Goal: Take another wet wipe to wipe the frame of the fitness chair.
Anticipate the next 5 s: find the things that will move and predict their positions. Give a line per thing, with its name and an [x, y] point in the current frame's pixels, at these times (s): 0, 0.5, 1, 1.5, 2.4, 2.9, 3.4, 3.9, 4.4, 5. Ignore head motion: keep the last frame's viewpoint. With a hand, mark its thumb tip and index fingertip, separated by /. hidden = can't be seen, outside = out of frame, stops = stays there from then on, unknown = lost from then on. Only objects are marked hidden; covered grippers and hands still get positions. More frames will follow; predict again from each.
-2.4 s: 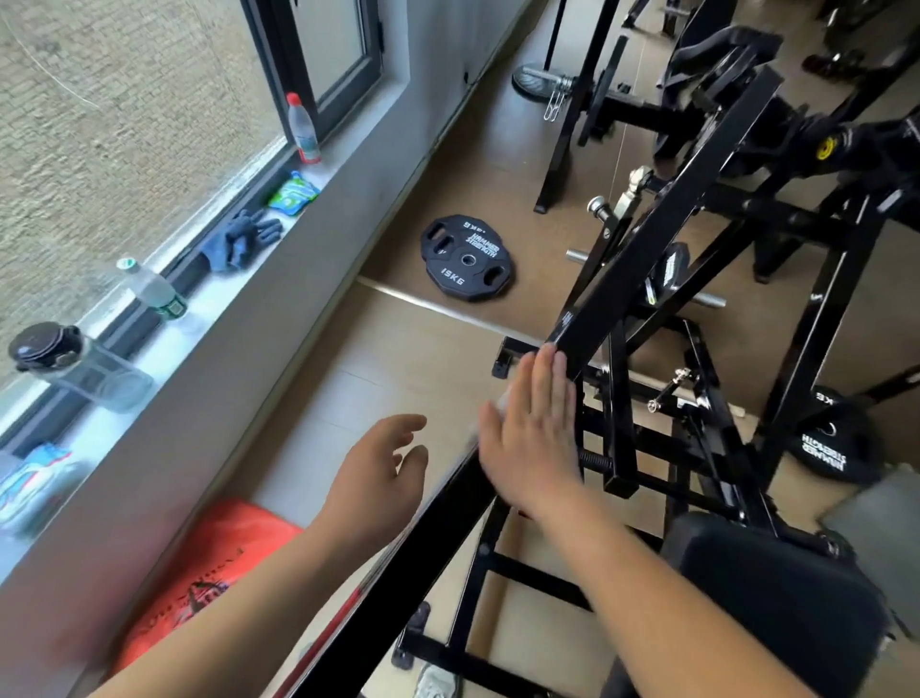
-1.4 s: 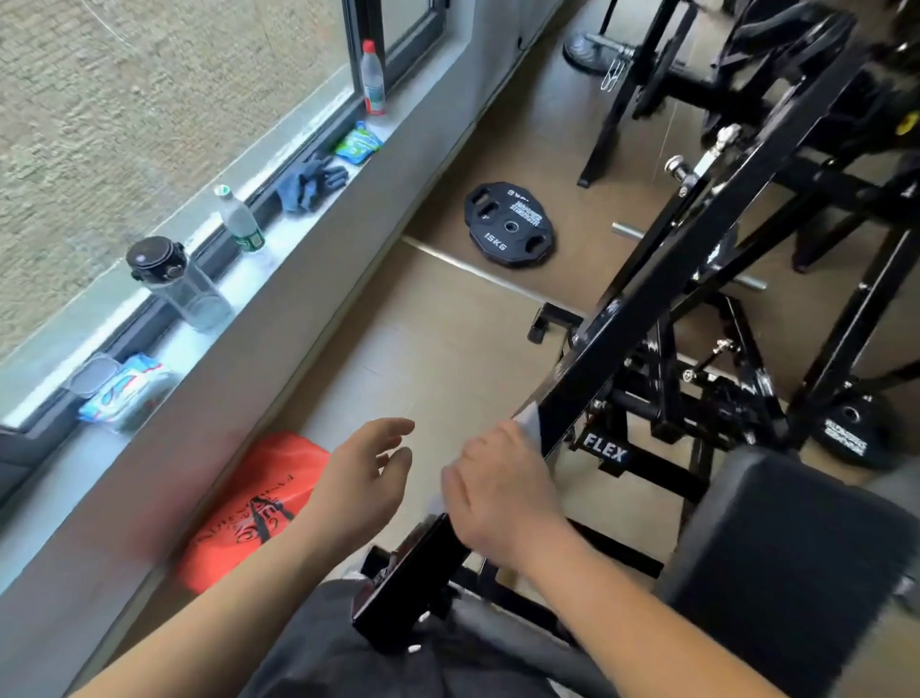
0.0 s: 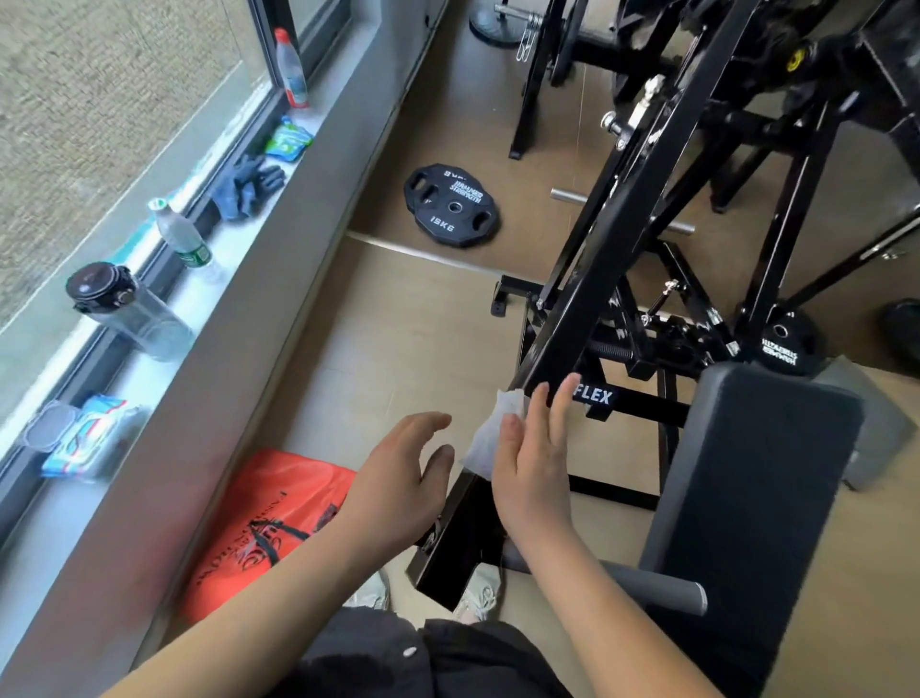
white wet wipe: [496, 429] [540, 359] [550, 349] [543, 344] [566, 298] [591, 277] [587, 318] [596, 295] [580, 306] [561, 342]
left hand: [442, 448]/[448, 416] [458, 443]/[464, 408] [463, 423]/[472, 392] [482, 396]/[488, 368] [546, 341]/[564, 331] [603, 291]/[578, 300] [590, 358]/[562, 295] [535, 375]/[536, 321] [527, 351]/[522, 311] [503, 377]/[495, 338]
right hand: [512, 412]/[545, 379] [541, 337]/[618, 326] [517, 370]/[577, 353] [520, 370]/[567, 345] [556, 310]/[587, 272] [619, 360]/[614, 331] [616, 359]/[605, 336] [558, 311]/[584, 294] [553, 335]/[583, 299] [520, 383]/[546, 347]

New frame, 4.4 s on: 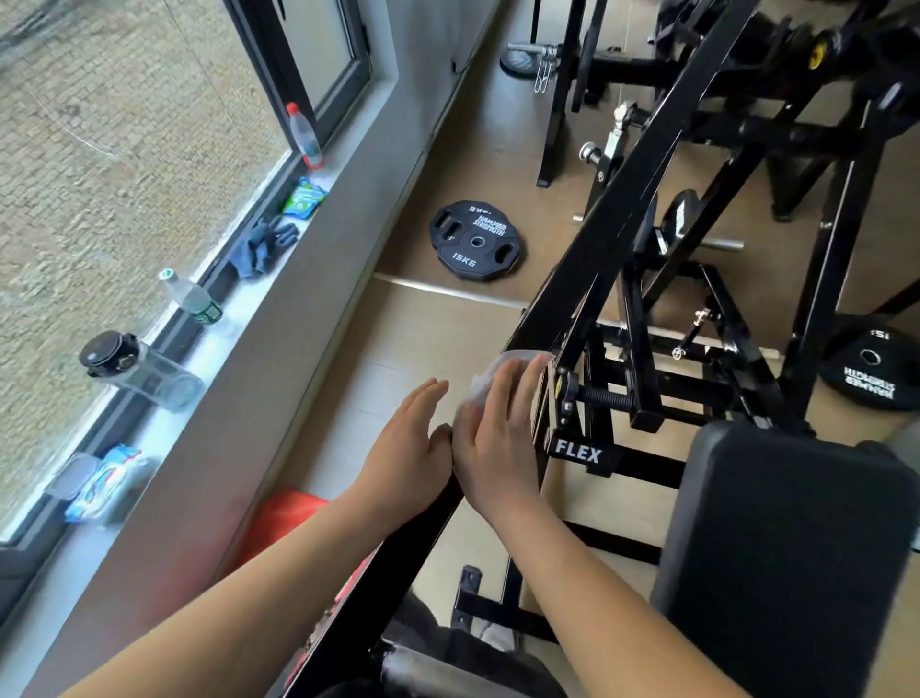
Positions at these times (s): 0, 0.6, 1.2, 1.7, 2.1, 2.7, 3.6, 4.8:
white wet wipe: [506, 371] [485, 412] [454, 452] [352, 586] [245, 557] [330, 397] [474, 308] [529, 439]
left hand: [439, 425]/[441, 378] [406, 456]/[405, 411] [292, 525]/[304, 472] [200, 592]/[233, 537] [219, 575]/[245, 573] [336, 365]/[341, 382] [474, 304]/[475, 309] [549, 411]/[578, 412]
right hand: [472, 405]/[513, 362] [431, 461]/[472, 417] [394, 500]/[452, 447] [319, 640]/[362, 583] [238, 587]/[267, 542] [335, 402]/[362, 374] [474, 319]/[478, 313] [525, 441]/[518, 446]

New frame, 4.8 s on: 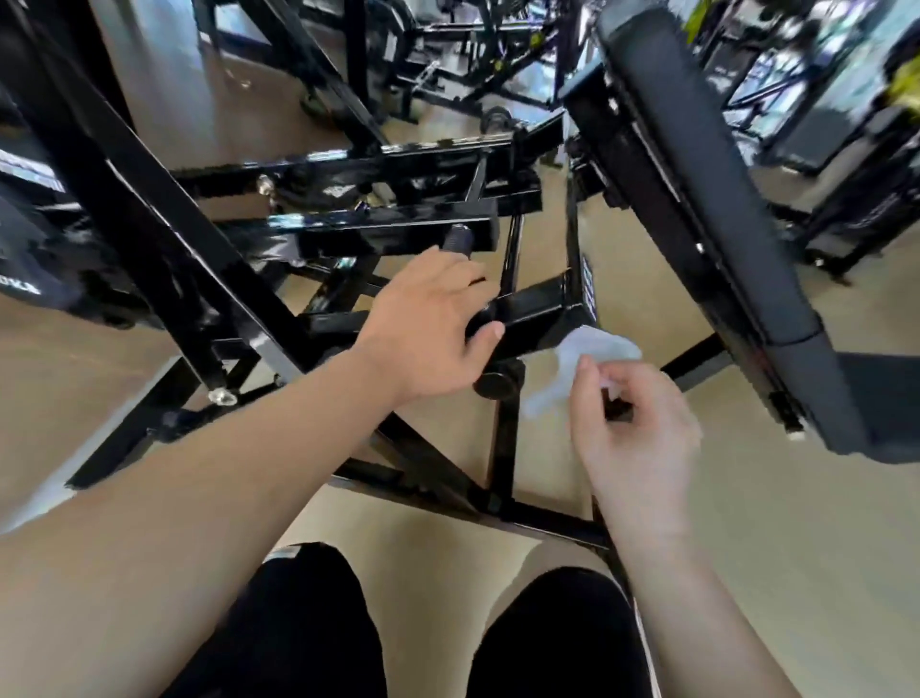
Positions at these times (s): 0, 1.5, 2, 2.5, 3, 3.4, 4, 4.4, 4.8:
white wet wipe: [579, 360] [585, 223] [583, 212] [578, 194] [574, 231] [573, 261] [547, 449] [559, 512] [550, 506]
left hand: [498, 328]/[487, 292] [501, 266]/[502, 233] [498, 271]/[501, 233] [522, 272]/[499, 245] [510, 274]/[501, 243] [505, 275]/[496, 245] [474, 445]/[492, 442] [480, 495]/[486, 498] [554, 506]/[553, 478]
right hand: [589, 367]/[590, 389] [576, 235]/[569, 227] [566, 198]/[577, 200] [553, 185]/[570, 192] [584, 213]/[562, 220] [579, 270]/[568, 239] [554, 453]/[536, 435] [546, 514]/[549, 504] [558, 478]/[546, 489]

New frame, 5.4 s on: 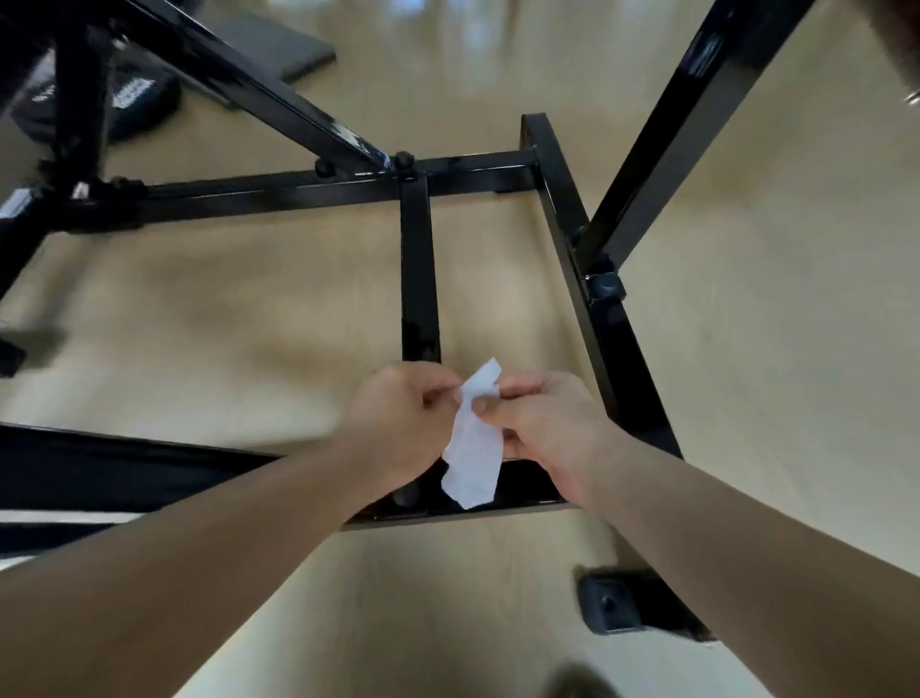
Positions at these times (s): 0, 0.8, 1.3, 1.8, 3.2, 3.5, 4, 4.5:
white wet wipe: [474, 436] [454, 344] [409, 317] [422, 282] [412, 214] [414, 253] [408, 244] [421, 239]
left hand: [443, 393]/[463, 414] [427, 319]/[447, 325] [433, 347]/[422, 352] [453, 324]/[415, 276] [456, 258]/[433, 221] [461, 304]/[439, 261] [458, 284]/[450, 245] [436, 272]/[412, 233]
right hand: [479, 405]/[468, 401] [485, 349]/[461, 347] [475, 346]/[476, 312] [492, 385]/[483, 312] stops

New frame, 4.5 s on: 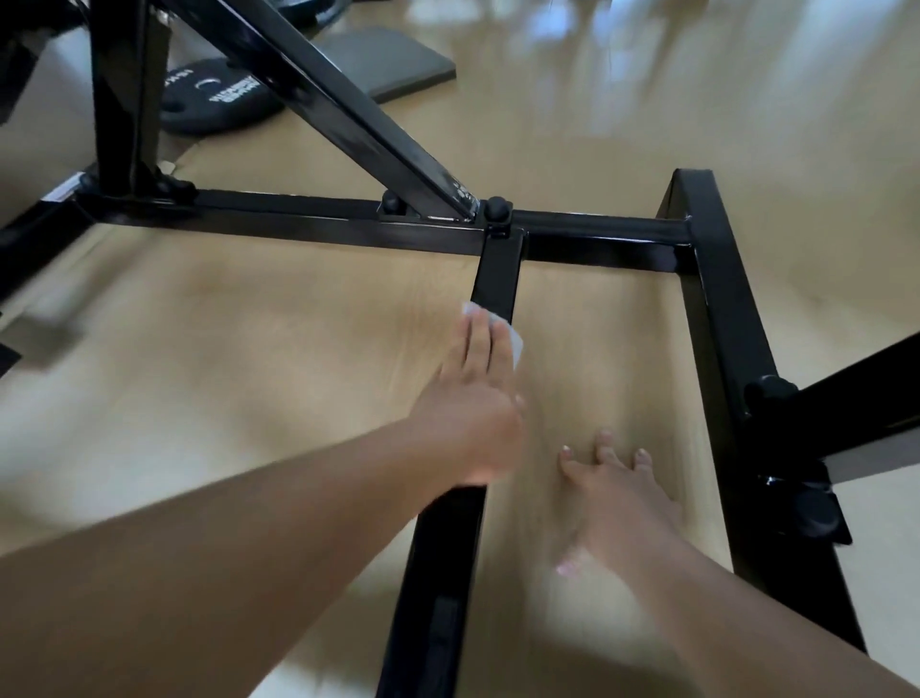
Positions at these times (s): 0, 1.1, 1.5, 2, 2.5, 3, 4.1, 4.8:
white wet wipe: [494, 331] [450, 548] outside outside outside outside outside outside
left hand: [506, 386]/[484, 318] [491, 639]/[467, 511] outside outside outside outside outside outside
right hand: [558, 567]/[565, 437] outside outside outside outside outside outside outside

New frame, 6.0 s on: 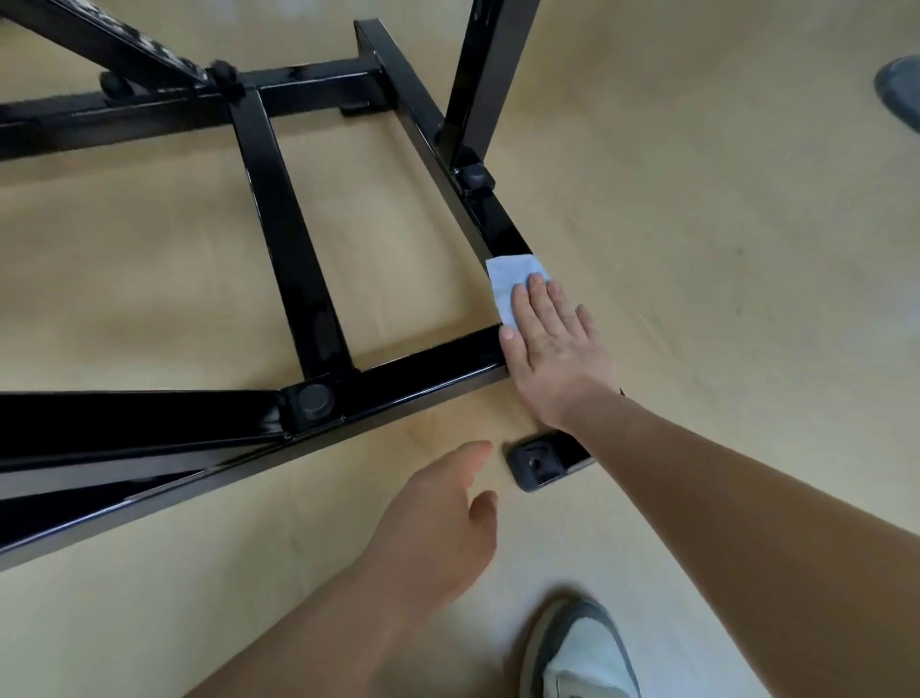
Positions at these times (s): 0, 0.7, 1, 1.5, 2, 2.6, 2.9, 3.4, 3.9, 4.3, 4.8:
white wet wipe: [516, 286] [657, 392] [617, 399] [628, 420] [546, 477] [541, 446] [528, 432] [531, 458] [504, 364] [417, 377] [442, 363]
left hand: [485, 484]/[484, 432] [562, 469]/[568, 436] [541, 493]/[555, 460] [533, 536]/[542, 500] [545, 519]/[559, 503] [542, 478]/[557, 460] [552, 473]/[543, 419] [537, 512]/[556, 478] [453, 360]/[478, 325] [418, 424]/[404, 356] [413, 439]/[458, 370]
right hand: [513, 324]/[525, 280] [656, 414]/[656, 377] [614, 469]/[599, 424] [609, 465]/[595, 430] [547, 512]/[509, 513] [593, 457]/[591, 410] [601, 452]/[591, 406] [604, 451]/[590, 409] [555, 385]/[552, 348] [498, 414]/[479, 376] [471, 409]/[465, 370]

